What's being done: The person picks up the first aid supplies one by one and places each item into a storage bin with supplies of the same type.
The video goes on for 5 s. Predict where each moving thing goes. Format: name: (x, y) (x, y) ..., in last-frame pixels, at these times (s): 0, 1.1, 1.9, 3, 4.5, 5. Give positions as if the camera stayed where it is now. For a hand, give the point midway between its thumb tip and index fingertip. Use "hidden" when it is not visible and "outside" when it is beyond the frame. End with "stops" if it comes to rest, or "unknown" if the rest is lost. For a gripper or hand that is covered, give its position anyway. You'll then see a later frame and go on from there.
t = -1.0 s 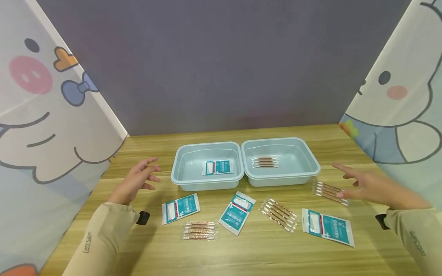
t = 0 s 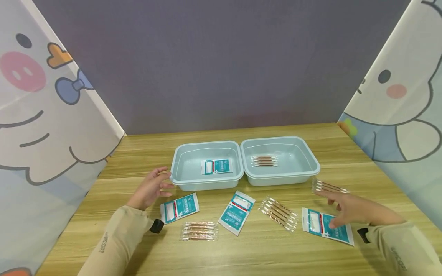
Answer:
teal and white first aid packet: (327, 226) (326, 224) (326, 223) (292, 189) (216, 152) (199, 152)
right hand: (321, 211) (325, 229) (323, 226) (293, 186) (215, 150) (197, 149)

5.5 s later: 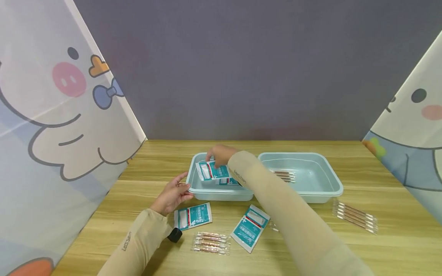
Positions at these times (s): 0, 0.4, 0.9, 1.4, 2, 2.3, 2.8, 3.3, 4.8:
teal and white first aid packet: (213, 170) (211, 175) (221, 186) stops
right hand: (209, 167) (208, 172) (209, 171) (215, 171) (226, 179) (232, 188) (249, 212) (250, 228) (249, 238)

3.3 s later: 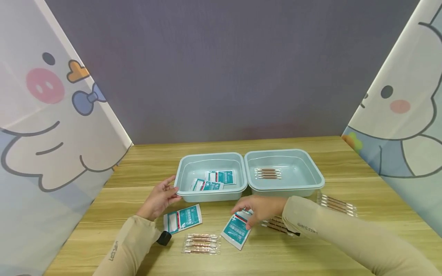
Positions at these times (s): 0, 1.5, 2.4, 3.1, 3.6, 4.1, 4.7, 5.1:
teal and white first aid packet: (239, 228) (245, 231) (246, 231) (246, 226) (242, 208) (234, 191) (225, 185) (220, 175)
right hand: (238, 226) (238, 235) (237, 230) (239, 222) (235, 203) (228, 186) (219, 179) (213, 170)

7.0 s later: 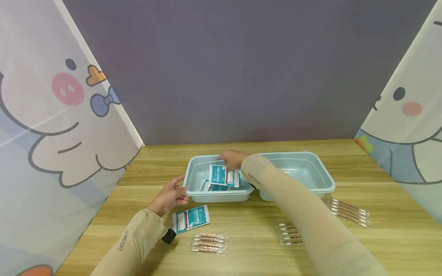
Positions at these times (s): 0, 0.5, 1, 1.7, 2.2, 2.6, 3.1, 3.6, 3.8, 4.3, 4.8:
teal and white first aid packet: (224, 176) (228, 175) (225, 186) stops
teal and white first aid packet: (191, 219) (191, 219) (191, 219) (191, 219) (191, 219) (191, 220) (190, 220) (191, 224) (194, 226) (205, 230) (207, 228)
right hand: (220, 169) (224, 169) (223, 171) (203, 192) (194, 220) (190, 225) (186, 228) (192, 229) (194, 233) (199, 234) (204, 228)

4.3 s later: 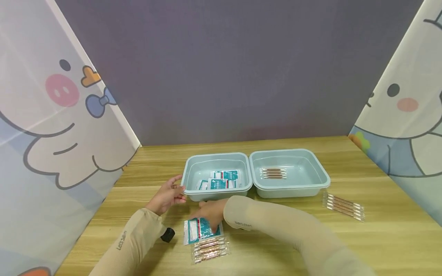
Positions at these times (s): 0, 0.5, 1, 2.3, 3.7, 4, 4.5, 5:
teal and white first aid packet: (203, 229) (205, 227) (218, 221) (215, 172) (208, 168) (207, 169) (207, 174) (212, 182)
right hand: (198, 233) (203, 227) (216, 220) (218, 170) (210, 166) stops

